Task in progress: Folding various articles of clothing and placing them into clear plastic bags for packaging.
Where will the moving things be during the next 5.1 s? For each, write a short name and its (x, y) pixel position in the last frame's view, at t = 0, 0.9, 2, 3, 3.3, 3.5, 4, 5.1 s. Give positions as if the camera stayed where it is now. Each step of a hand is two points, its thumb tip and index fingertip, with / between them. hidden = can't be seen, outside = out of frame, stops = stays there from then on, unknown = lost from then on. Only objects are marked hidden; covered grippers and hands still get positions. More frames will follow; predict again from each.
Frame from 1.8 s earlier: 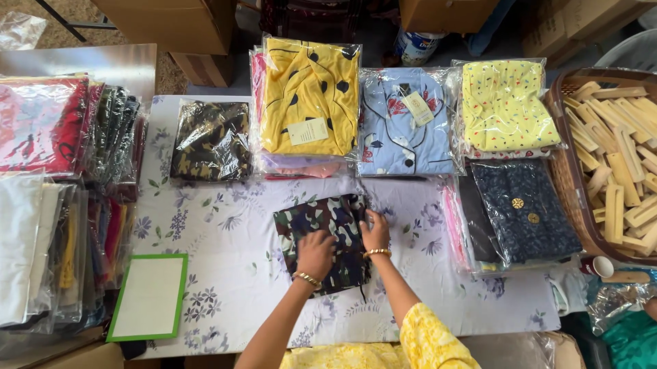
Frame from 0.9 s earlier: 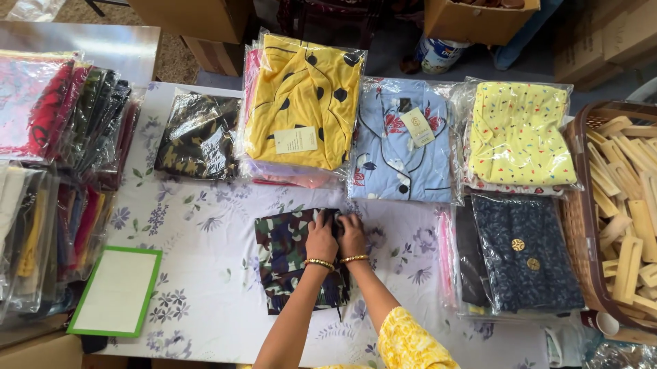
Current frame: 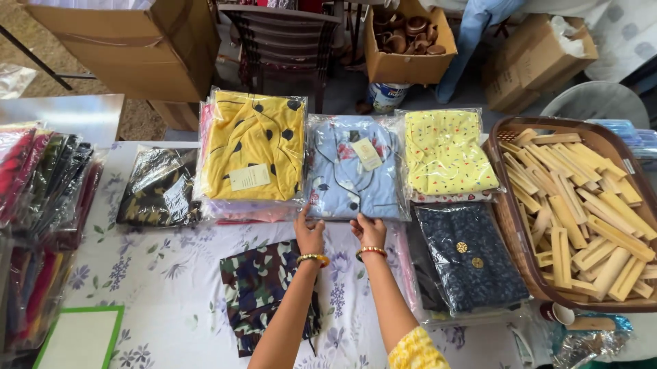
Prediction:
light blue floral pajamas in clear packet: (355, 168) (352, 162) (353, 160) (348, 156) stops
left hand: (323, 222)/(308, 206) (307, 248)/(296, 233) (289, 298)/(275, 276) (286, 299)/(272, 277) (283, 299)/(271, 278) (254, 308)/(246, 292) (251, 312)/(238, 308) (296, 291)/(298, 272)
right hand: (360, 214)/(362, 213) (366, 232)/(370, 228) (355, 145)/(373, 122) (353, 170)/(364, 159) (296, 299)/(302, 276) (295, 314)/(307, 287) (299, 307)/(309, 300) (318, 269)/(331, 256)

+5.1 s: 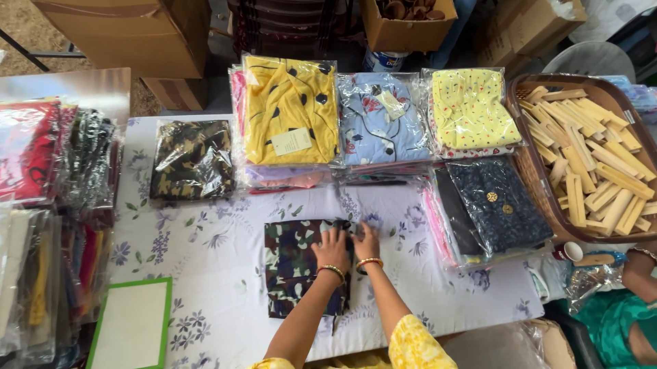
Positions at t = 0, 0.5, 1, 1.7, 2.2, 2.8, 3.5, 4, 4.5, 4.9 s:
left hand: (342, 253)/(342, 235) (336, 250)/(335, 230) (337, 249)/(337, 227) (339, 254)/(340, 228) (359, 276)/(352, 257) (334, 297)/(327, 268) (281, 289)/(270, 271) (286, 292)/(272, 274) (289, 292)/(273, 280) (292, 282)/(284, 273)
right hand: (351, 235)/(363, 221) (348, 236)/(351, 229) (342, 239)/(340, 231) (341, 236)/(334, 232) (347, 235)/(349, 221) (335, 255)/(332, 236) (339, 277)/(351, 255) (340, 243)/(355, 225) (343, 257)/(359, 239) (343, 270)/(350, 260)

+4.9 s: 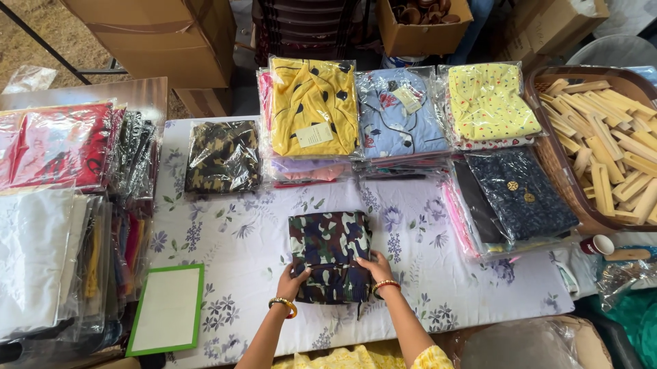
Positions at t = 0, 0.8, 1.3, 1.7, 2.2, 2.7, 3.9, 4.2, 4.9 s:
dark green, maroon and white camouflage garment: (331, 257) (331, 241) (331, 239) (327, 239) (317, 243) stops
light blue floral pajamas in clear packet: (400, 113) (400, 113) (400, 113) (400, 113) (401, 257) (401, 254) (403, 255) (406, 253) (429, 223)
left hand: (309, 269)/(301, 261) (317, 270)/(299, 251) (356, 273)/(366, 257) (361, 265)/(364, 256) (353, 248)/(358, 246) (379, 331)/(409, 319) (372, 288)/(365, 291) (370, 286)/(360, 282) (368, 218)/(375, 207)
right hand: (358, 259)/(366, 251) (372, 268)/(385, 248) (369, 283)/(377, 278) (349, 282)/(356, 265) (398, 262)/(402, 259) (413, 305)/(419, 297) (442, 293)/(452, 296) (405, 305)/(420, 292) (458, 225)/(456, 212)

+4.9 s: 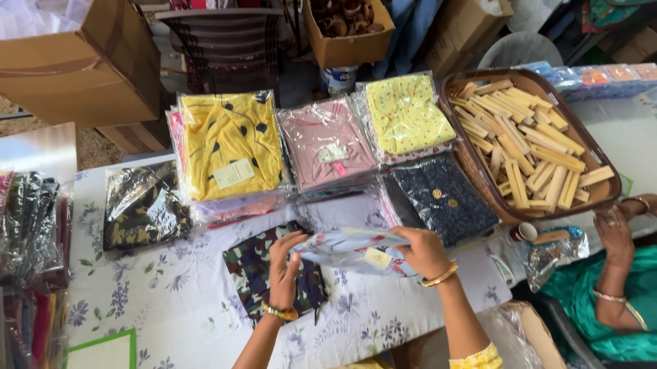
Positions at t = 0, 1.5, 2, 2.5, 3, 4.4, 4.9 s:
dark green, maroon and white camouflage garment: (269, 275) (269, 275) (269, 275) (281, 274) (281, 269) stops
light blue floral pajamas in clear packet: (359, 251) (335, 124) (331, 131) stops
left hand: (299, 256)/(306, 241) (320, 175)/(299, 161) (315, 237)/(302, 220) (290, 290)/(277, 264) (278, 313)/(268, 284) (247, 312)/(225, 298) (249, 326)/(226, 311)
right hand: (393, 243)/(389, 231) (368, 159)/(368, 168) (347, 238)/(349, 230) (336, 278)/(333, 255) (301, 306)/(301, 277) unknown

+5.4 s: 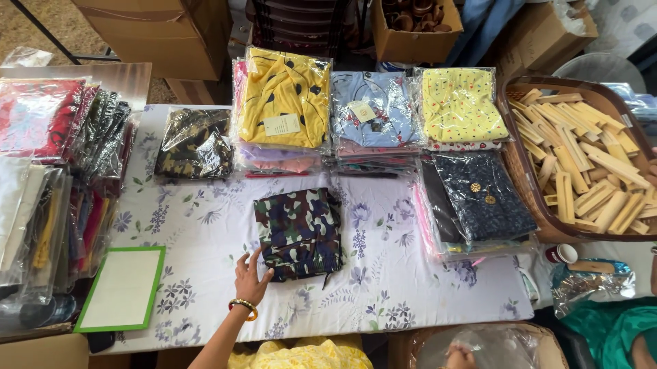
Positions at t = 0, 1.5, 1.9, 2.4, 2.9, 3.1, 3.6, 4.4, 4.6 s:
dark green, maroon and white camouflage garment: (299, 234) (299, 234) (299, 234) (304, 227) (301, 232) (318, 244) (380, 242) (301, 249) (298, 248)
clear plastic bag: (493, 351) (270, 269) (274, 250) (271, 239) (272, 240) (276, 243) (326, 235) (296, 235) (296, 235)
left hand: (272, 270)/(258, 247) (221, 274)/(202, 264) (275, 280)/(281, 256) (265, 247)/(252, 225) (265, 249)/(252, 229) (270, 249)/(257, 229) (321, 232)/(299, 209) (282, 264)/(262, 246) (285, 270)/(263, 250)
right hand: (454, 345)/(460, 340) (329, 267)/(352, 249) (321, 223)/(318, 200) (326, 232)/(349, 218) (323, 241)/(326, 220) (343, 251)/(346, 229) (390, 241)/(395, 212) (324, 248)/(336, 233) (312, 257)/(324, 230)

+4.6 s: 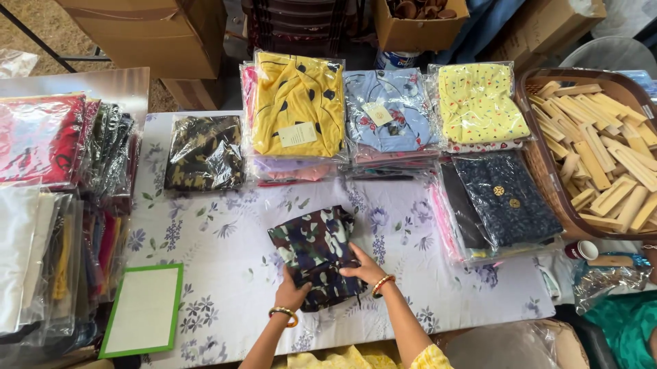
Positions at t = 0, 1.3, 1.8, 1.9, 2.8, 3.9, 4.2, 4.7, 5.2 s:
dark green, maroon and white camouflage garment: (318, 257) (325, 232) (370, 248) (372, 252) (350, 305) (352, 279) (333, 258) (321, 256) (323, 255)
clear plastic bag: (320, 249) (320, 249) (334, 258) (335, 259) (344, 251) (332, 254) (329, 254) (320, 252) (322, 254)
left hand: (311, 285)/(287, 264) (329, 272)/(315, 249) (321, 290)/(321, 279) (320, 286)/(320, 280) (324, 293)/(324, 278) (337, 292)/(345, 284) (354, 301)/(363, 290) (344, 312)/(354, 303) (337, 326)/(351, 313)
right hand: (340, 272)/(348, 241) (334, 274)/(334, 247) (388, 284)/(391, 259) (391, 289)/(395, 264) (388, 351)/(383, 320) (367, 319)/(372, 291) (346, 296)/(355, 283) (354, 288)/(353, 267) (308, 285)/(311, 253)

